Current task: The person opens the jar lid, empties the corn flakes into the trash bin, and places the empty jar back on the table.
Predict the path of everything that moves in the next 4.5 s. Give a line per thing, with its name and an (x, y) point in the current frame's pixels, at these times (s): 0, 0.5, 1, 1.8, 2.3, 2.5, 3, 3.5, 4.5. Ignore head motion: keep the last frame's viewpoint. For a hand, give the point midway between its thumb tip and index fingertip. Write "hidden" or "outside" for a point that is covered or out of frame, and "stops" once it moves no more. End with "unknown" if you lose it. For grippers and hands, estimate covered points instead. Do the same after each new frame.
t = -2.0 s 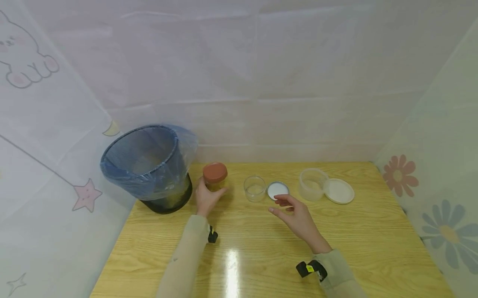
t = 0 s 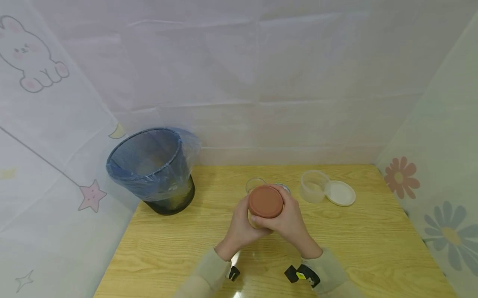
right hand: (263, 203) (263, 200) (264, 202) (264, 201) (265, 204) (266, 208) (271, 206) (288, 198) (268, 206)

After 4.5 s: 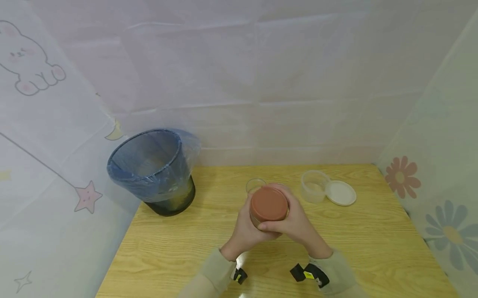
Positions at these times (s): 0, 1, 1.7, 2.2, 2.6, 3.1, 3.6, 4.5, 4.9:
clear glass jar: (264, 214) (261, 214) (264, 215) (261, 215) (261, 215) (263, 215) (265, 217) (235, 207) (211, 208)
reddish-brown jar lid: (269, 204) (263, 201) (270, 204) (262, 201) (262, 202) (266, 202) (277, 194) (285, 188) (284, 189)
left hand: (279, 212) (274, 210) (279, 212) (273, 210) (274, 210) (276, 210) (278, 215) (246, 207) (223, 208)
right hand: (267, 206) (276, 205) (272, 205) (282, 202) (276, 205) (269, 204) (279, 194) (288, 189) (287, 190)

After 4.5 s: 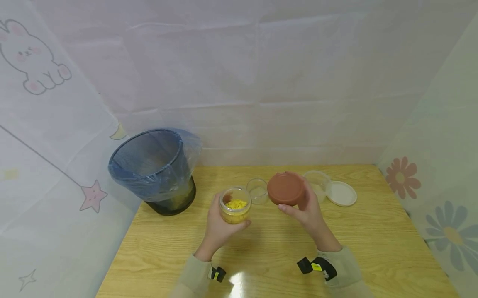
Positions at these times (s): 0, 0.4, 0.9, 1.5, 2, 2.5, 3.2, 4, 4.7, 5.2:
clear glass jar: (235, 207) (212, 208) (178, 204) (144, 199) (125, 187) (110, 171) (114, 163) (122, 162) stops
reddish-brown jar lid: (286, 189) (285, 190) (280, 190) (272, 192) (270, 194) (266, 195) (261, 196) (259, 198) stops
left hand: (247, 208) (224, 208) (189, 204) (154, 196) (137, 185) (120, 169) (123, 163) (126, 163) stops
right hand: (288, 190) (287, 191) (284, 189) (276, 191) (272, 194) (269, 195) (265, 195) (262, 197) stops

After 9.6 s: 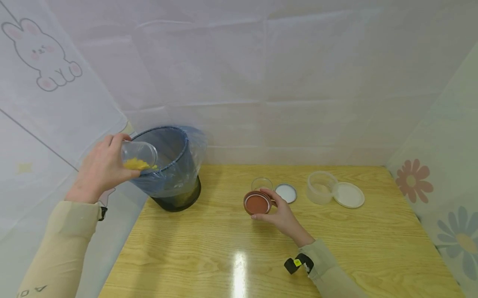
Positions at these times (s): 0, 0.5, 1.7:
clear glass jar: (138, 157) (138, 155) (138, 146)
left hand: (136, 157) (137, 154) (146, 137)

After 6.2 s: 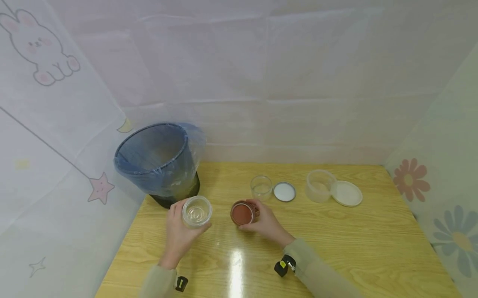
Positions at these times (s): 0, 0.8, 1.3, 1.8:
clear glass jar: (196, 213) (208, 196) (209, 191) (209, 189)
reddish-brown jar lid: (243, 214) (236, 203) (235, 197) (235, 197)
left hand: (205, 213) (215, 196) (215, 192) (212, 189)
right hand: (247, 215) (242, 204) (246, 198) (242, 201)

